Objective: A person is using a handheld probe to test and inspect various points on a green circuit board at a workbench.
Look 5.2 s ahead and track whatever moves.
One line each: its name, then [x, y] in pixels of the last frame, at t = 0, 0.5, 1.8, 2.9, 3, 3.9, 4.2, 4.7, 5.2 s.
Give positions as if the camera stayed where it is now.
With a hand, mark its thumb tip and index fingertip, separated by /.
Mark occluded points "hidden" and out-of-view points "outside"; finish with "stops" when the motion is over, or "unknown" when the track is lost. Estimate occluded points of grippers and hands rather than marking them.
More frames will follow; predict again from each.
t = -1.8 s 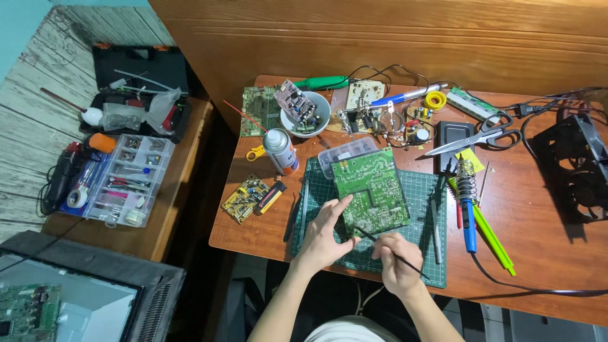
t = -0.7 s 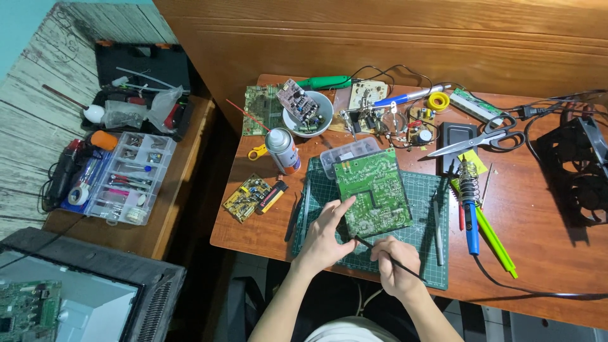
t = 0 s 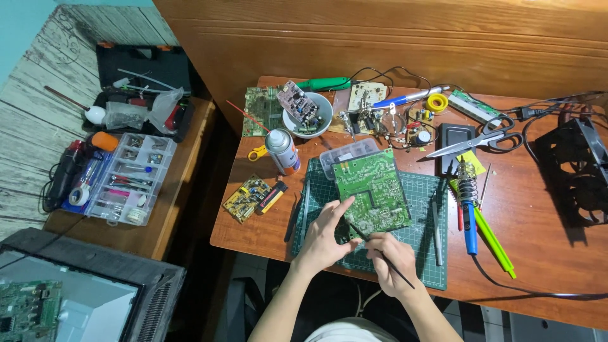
thin black brush-like probe: [382, 256] [390, 260] [397, 263] [406, 260] [411, 261] [410, 251] [416, 250] [401, 255] [406, 254]
left hand: [360, 241]/[352, 198] [355, 242]/[348, 196] [355, 242]/[349, 196] [355, 240]/[351, 197] [356, 241]/[351, 197] [360, 235]/[362, 229] [331, 219]/[333, 229] [363, 238]/[365, 229] [365, 236]/[352, 194]
right hand: [379, 252]/[367, 252] [387, 256]/[376, 260] [393, 266]/[386, 266] [404, 254]/[396, 253] [407, 254]/[399, 253] [397, 244]/[386, 241] [403, 241]/[394, 238] [388, 248]/[378, 245] [391, 244]/[386, 240]

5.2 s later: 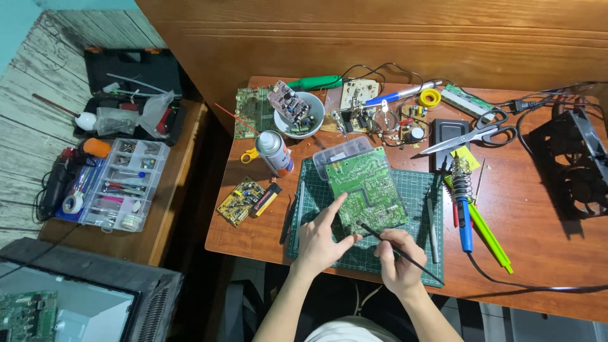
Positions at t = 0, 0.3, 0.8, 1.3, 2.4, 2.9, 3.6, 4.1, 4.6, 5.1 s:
thin black brush-like probe: [401, 253] [389, 250] [368, 244] [366, 248] [375, 251] [377, 246] [381, 248] [379, 252] [370, 259] [377, 257]
left hand: [360, 235]/[345, 194] [361, 241]/[343, 193] [354, 237]/[328, 187] [355, 237]/[328, 187] [363, 244]/[336, 187] [363, 245]/[341, 189] [364, 246]/[347, 193] [362, 246]/[344, 192] stops
right hand: [385, 244]/[380, 240] [375, 241]/[372, 236] [358, 236]/[353, 229] [355, 240]/[351, 235] [365, 242]/[357, 238] [366, 239]/[358, 239] [371, 239]/[362, 238] [368, 242]/[361, 240] [362, 254]/[354, 249] [368, 259]/[359, 247]

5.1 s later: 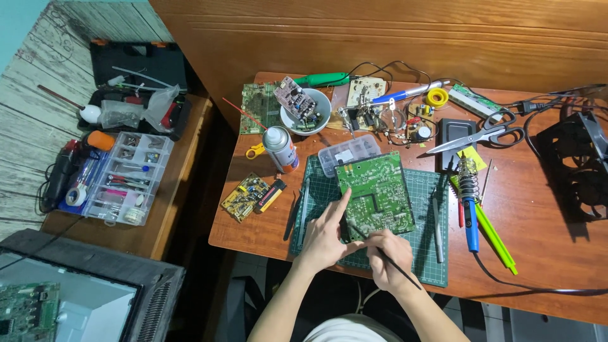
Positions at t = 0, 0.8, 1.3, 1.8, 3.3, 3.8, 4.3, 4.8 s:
thin black brush-like probe: [384, 256] [379, 255] [393, 215] [395, 221] [396, 246] [396, 245] [391, 243] [400, 246]
right hand: [375, 257]/[365, 245] [369, 244]/[361, 244] [390, 239]/[376, 217] [392, 242]/[380, 221] [387, 242]/[375, 237] [387, 242]/[377, 240] [385, 241]/[373, 234] [393, 242]/[382, 238]

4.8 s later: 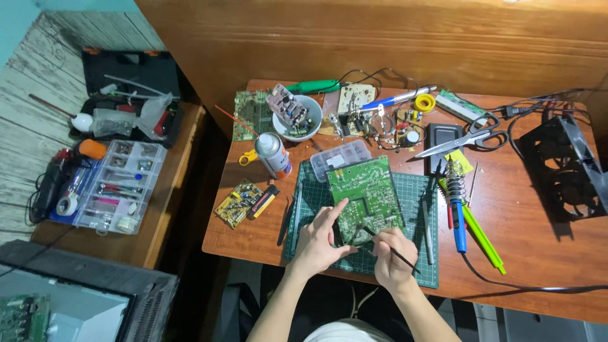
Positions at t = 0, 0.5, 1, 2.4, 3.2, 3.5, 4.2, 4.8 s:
thin black brush-like probe: [390, 249] [385, 246] [393, 248] [398, 249] [410, 250] [395, 248] [399, 248] [398, 242]
right hand: [384, 245]/[373, 241] [377, 243]/[366, 238] [385, 245]/[375, 244] [389, 245]/[379, 241] [400, 245]/[387, 248] [387, 244]/[378, 243] [391, 244]/[380, 243] [392, 237]/[381, 232]

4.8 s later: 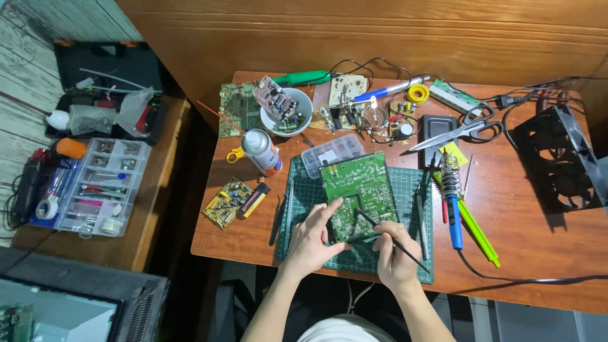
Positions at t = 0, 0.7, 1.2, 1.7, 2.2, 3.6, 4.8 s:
right hand: [387, 235]/[376, 230] [381, 236]/[370, 237] [379, 235]/[372, 229] [378, 237]/[369, 229] [382, 240]/[371, 235] [386, 244]/[376, 244] [381, 237]/[369, 240]

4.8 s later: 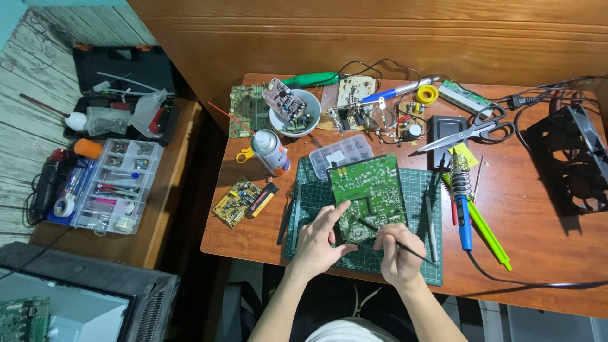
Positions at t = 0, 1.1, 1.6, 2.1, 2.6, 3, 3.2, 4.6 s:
thin black brush-like probe: [397, 243] [396, 245] [393, 239] [388, 220] [381, 226] [380, 226] [385, 231] [399, 244]
left hand: [357, 247]/[347, 202] [360, 246]/[347, 202] [356, 247]/[348, 203] [359, 246]/[349, 206] [353, 246]/[357, 218] [354, 247]/[358, 223] [353, 245]/[356, 219] [355, 245]/[350, 209]
right hand: [389, 237]/[377, 240] [388, 240]/[378, 233] [384, 233]/[375, 228] [380, 221]/[378, 220] [366, 216]/[367, 216] [368, 216]/[369, 217] [377, 219]/[375, 221] [377, 226]/[375, 224]

